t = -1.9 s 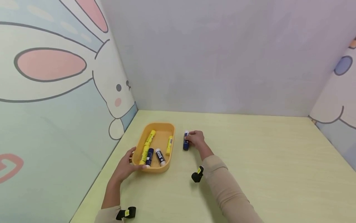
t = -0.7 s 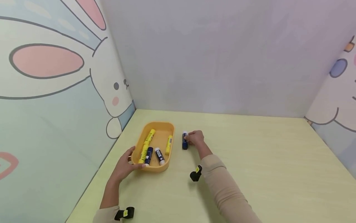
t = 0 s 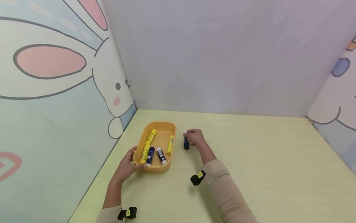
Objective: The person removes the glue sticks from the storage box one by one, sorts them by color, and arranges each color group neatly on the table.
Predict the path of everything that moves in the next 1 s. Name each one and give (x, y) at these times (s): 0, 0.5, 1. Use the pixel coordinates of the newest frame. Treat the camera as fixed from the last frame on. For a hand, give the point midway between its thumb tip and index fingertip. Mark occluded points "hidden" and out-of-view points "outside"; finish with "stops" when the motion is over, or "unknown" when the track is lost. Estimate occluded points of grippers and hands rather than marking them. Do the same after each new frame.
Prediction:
right hand: (185, 133) (179, 131) (172, 128)

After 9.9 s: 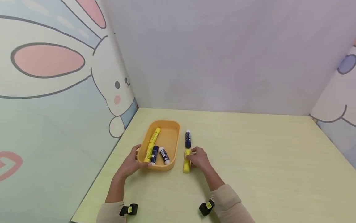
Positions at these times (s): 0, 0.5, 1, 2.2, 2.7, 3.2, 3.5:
right hand: (189, 156) (191, 155) (189, 154) (185, 147) (178, 139) (167, 136) (162, 136)

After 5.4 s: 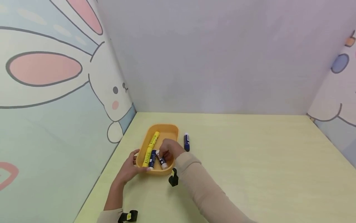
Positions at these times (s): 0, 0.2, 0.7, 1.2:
right hand: (159, 157) (157, 156) (158, 152) (160, 149)

